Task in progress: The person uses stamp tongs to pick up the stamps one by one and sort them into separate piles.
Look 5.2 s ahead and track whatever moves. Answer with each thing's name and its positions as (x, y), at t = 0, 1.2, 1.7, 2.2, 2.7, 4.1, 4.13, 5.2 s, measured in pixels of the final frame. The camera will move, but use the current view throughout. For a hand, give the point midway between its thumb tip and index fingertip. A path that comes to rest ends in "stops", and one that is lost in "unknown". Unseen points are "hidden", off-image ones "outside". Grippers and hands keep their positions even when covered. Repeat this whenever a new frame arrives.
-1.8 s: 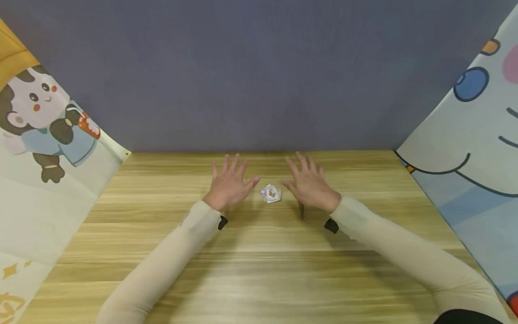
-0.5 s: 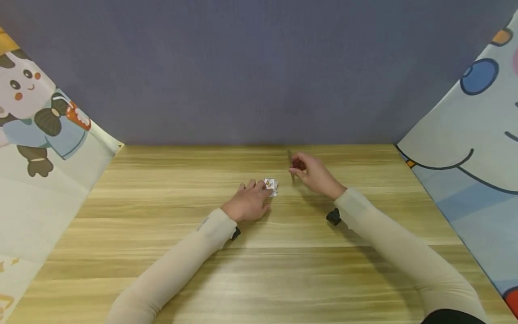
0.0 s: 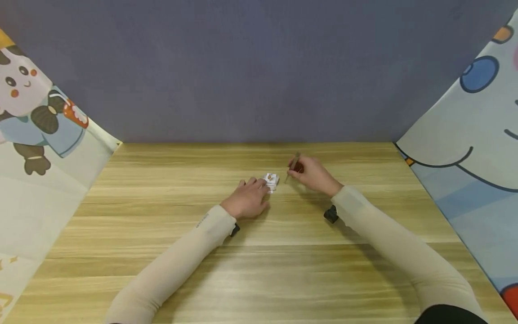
metal stamp tongs: (292, 167) (284, 157) (314, 140) (321, 150) (323, 150) (284, 164) stops
white stamp with dark picture: (272, 179) (271, 177) (293, 160) (306, 167) (308, 168) hidden hidden hidden
right hand: (290, 170) (282, 160) (308, 144) (321, 152) (321, 153) (282, 167) stops

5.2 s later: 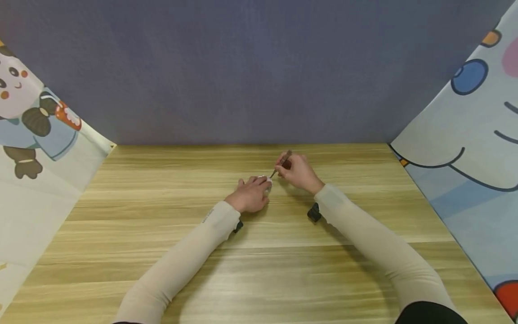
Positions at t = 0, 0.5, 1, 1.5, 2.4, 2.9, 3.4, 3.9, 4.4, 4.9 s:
metal stamp tongs: (281, 164) (284, 161) (280, 164) (280, 163) (281, 164) (284, 161) (284, 162) (288, 157) (291, 141) (272, 141)
pale pink stamp: hidden hidden hidden hidden (269, 180) (273, 179) (272, 180) (274, 176) (267, 160) (251, 161)
right hand: (277, 168) (280, 165) (278, 167) (279, 165) (279, 166) (282, 164) (281, 165) (286, 159) (283, 144) (266, 143)

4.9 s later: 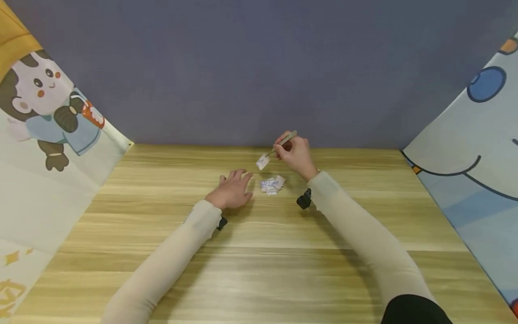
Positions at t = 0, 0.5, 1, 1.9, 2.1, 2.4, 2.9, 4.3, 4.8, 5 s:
metal stamp tongs: (282, 143) (253, 147) (242, 154) (260, 151) (275, 154) (285, 162) (294, 163) (275, 144) (249, 145) (244, 149)
pale pink stamp: (262, 162) (240, 168) (235, 171) (229, 171) stops
pale pink stamp: hidden hidden hidden (280, 182) (280, 182) (280, 182) (280, 181) (258, 164) (235, 166) (232, 169)
left hand: (254, 184) (237, 178) (236, 185) (236, 186) (244, 182) (265, 187) (279, 195) (251, 180) (229, 172) (230, 176)
right hand: (277, 145) (249, 150) (239, 157) (257, 154) (272, 157) (286, 162) (291, 167) (271, 148) (245, 148) (241, 151)

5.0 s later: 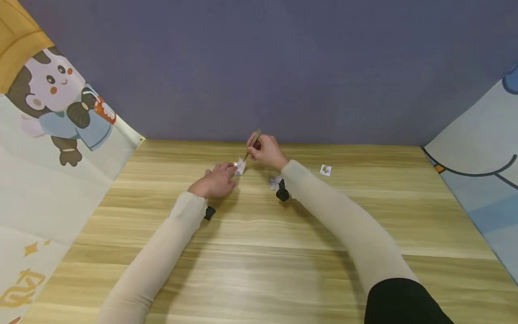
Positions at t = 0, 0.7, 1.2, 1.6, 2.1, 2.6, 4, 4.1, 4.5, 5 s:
metal stamp tongs: (253, 146) (248, 153) (254, 148) (266, 144) (285, 149) (299, 155) (302, 153) (304, 151) (318, 142) (339, 136)
white stamp with brown picture: (285, 180) (285, 180) (285, 180) (285, 180) (285, 180) (285, 180) (289, 172) (290, 171) (302, 161) (319, 158)
left hand: (238, 173) (240, 180) (240, 179) (247, 176) (263, 182) (280, 185) (288, 184) unknown
right hand: (249, 148) (246, 154) (252, 149) (264, 147) (282, 153) (298, 158) (299, 156) (300, 155) (314, 146) (335, 140)

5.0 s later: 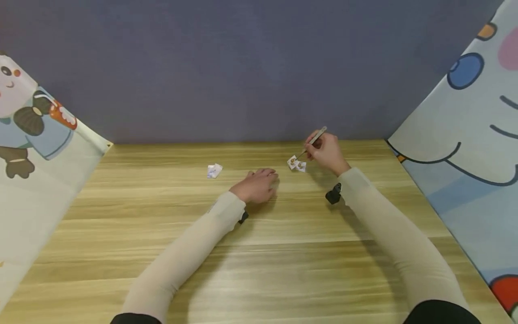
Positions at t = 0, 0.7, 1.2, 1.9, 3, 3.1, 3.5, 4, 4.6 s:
metal stamp tongs: (312, 141) (316, 150) (316, 152) (302, 150) (276, 158) (276, 159) (274, 161) stops
left hand: (279, 182) (298, 180) (298, 181) (276, 174) (255, 185) stops
right hand: (308, 145) (313, 154) (314, 155) (299, 153) (274, 163) stops

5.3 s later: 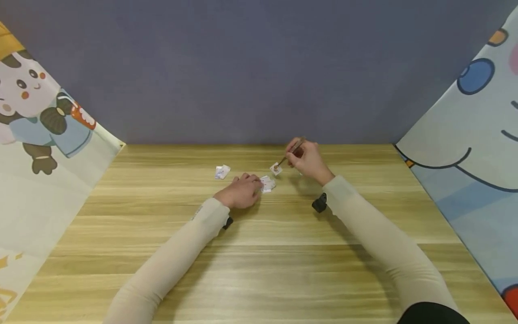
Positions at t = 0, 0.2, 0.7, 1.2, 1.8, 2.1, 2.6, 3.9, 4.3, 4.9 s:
metal stamp tongs: (291, 152) (301, 146) (320, 147) (321, 154) (320, 157) (320, 156) (312, 152) (282, 167) (280, 167) (282, 154)
white stamp with reddish picture: (276, 169) (284, 164) (303, 166) (307, 169) (307, 169) (307, 170) (308, 170) (308, 170) (308, 170) hidden
pale lilac stamp: (267, 183) (267, 183) (267, 183) (267, 183) (267, 183) (267, 183) (267, 183) (267, 183) (266, 181) (265, 171)
left hand: (265, 190) (270, 185) (292, 179) (304, 181) (306, 186) (306, 187) (286, 181) (263, 194) stops
right hand: (288, 154) (298, 148) (317, 150) (318, 158) (318, 159) (319, 158) (308, 155) (279, 172) (278, 171) (279, 156)

